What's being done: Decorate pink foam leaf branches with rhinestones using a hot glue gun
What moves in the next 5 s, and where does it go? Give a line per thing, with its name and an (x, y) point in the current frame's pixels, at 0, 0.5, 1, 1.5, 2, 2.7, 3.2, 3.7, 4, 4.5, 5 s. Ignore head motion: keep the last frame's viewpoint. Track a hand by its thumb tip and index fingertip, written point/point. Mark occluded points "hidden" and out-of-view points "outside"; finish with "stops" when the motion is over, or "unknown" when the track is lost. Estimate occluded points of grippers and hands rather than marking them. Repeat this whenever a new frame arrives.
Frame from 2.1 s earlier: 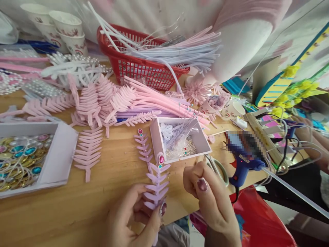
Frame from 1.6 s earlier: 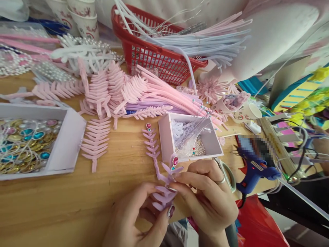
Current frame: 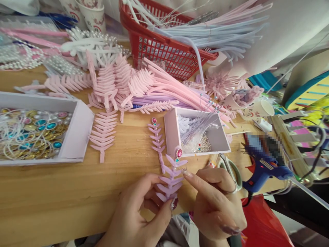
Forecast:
lilac leaf branch with pink and teal rhinestones: (172, 178) (171, 178) (168, 179) (154, 171) (20, 152) (157, 158) (163, 148) (202, 149) (185, 146) (175, 147) (183, 158)
left hand: (173, 197)/(173, 188) (175, 196)/(172, 189) (175, 196)/(166, 187) (164, 188)/(145, 173) (66, 171)/(29, 151) (166, 180)/(129, 137) (183, 180)/(176, 158) (240, 188)/(209, 165) (210, 179)/(195, 170) (204, 179)/(176, 186) (214, 195)/(192, 199)

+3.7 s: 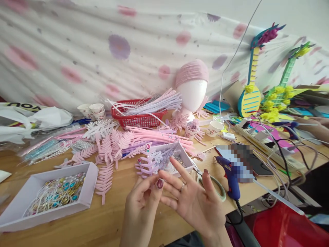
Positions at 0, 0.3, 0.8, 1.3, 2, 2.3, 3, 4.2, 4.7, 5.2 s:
lilac leaf branch with pink and teal rhinestones: (149, 166) (144, 168) (139, 170) (149, 176) (156, 182) (160, 184) (159, 183) (125, 178) (134, 178) (146, 179)
left hand: (161, 178)/(163, 176) (156, 181)/(156, 182) (154, 182)/(146, 196) (168, 194)/(164, 207) (167, 196)/(165, 235) (166, 196)/(163, 246) (156, 218)/(153, 242) (145, 189)/(145, 183) (152, 192)/(152, 189) (142, 198)/(148, 226)
right hand: (206, 170)/(172, 161) (199, 174)/(171, 165) (171, 196)/(172, 199) (193, 181)/(199, 220) (178, 180)/(170, 183) (174, 177)/(169, 184) (172, 203)/(154, 199) (221, 197)/(211, 221) unknown

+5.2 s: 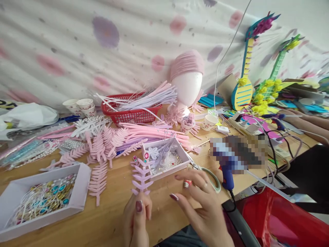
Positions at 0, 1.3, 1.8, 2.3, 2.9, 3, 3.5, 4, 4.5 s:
lilac leaf branch with pink and teal rhinestones: (142, 178) (152, 181) (151, 184) (150, 187) (153, 189) stops
blue hot glue gun: (226, 165) (226, 165) (225, 159) (208, 197) (185, 203) (185, 203) (187, 206) (188, 208) (193, 210)
left hand: (138, 199)/(146, 224) (160, 187)/(156, 194) unknown
right hand: (175, 190)/(173, 189) (237, 175)/(237, 185) (221, 161)/(223, 167) (204, 206)/(196, 197) (175, 213)/(179, 211) (175, 213)/(181, 211) (176, 217)/(185, 211) (178, 226)/(182, 214) (182, 225)/(188, 215)

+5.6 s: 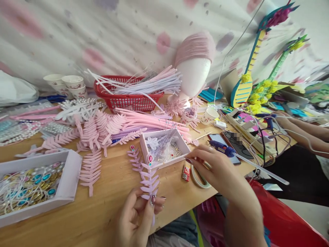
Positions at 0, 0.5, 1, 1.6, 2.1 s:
right hand: (192, 158)/(188, 162) (179, 149)/(176, 148) (175, 151)/(174, 154) (158, 179)/(153, 177) (157, 177)/(153, 175)

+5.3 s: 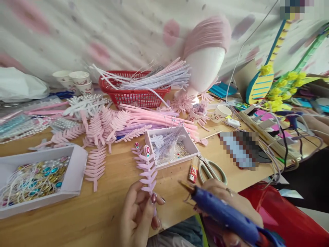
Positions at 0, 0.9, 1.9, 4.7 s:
blue hot glue gun: hidden (196, 207) (197, 212) (232, 153)
left hand: (154, 191)/(148, 185) (156, 194)/(154, 194) (157, 194)/(154, 193) (155, 193)/(151, 195)

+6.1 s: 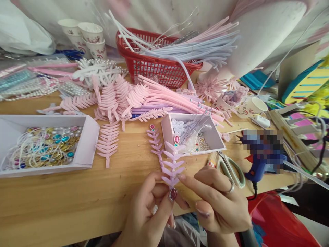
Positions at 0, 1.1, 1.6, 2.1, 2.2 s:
lilac leaf branch with pink and teal rhinestones: (174, 166) (173, 165) (154, 160) (158, 161) (159, 161)
left hand: (179, 189)/(175, 184) (178, 187)/(173, 184) (167, 182)/(156, 179) (170, 184)/(158, 182) (170, 184)/(158, 182)
right hand: (199, 204)/(180, 178) (220, 172)/(211, 187) (248, 164)/(229, 169) (263, 168)/(233, 175) (261, 168)/(233, 174)

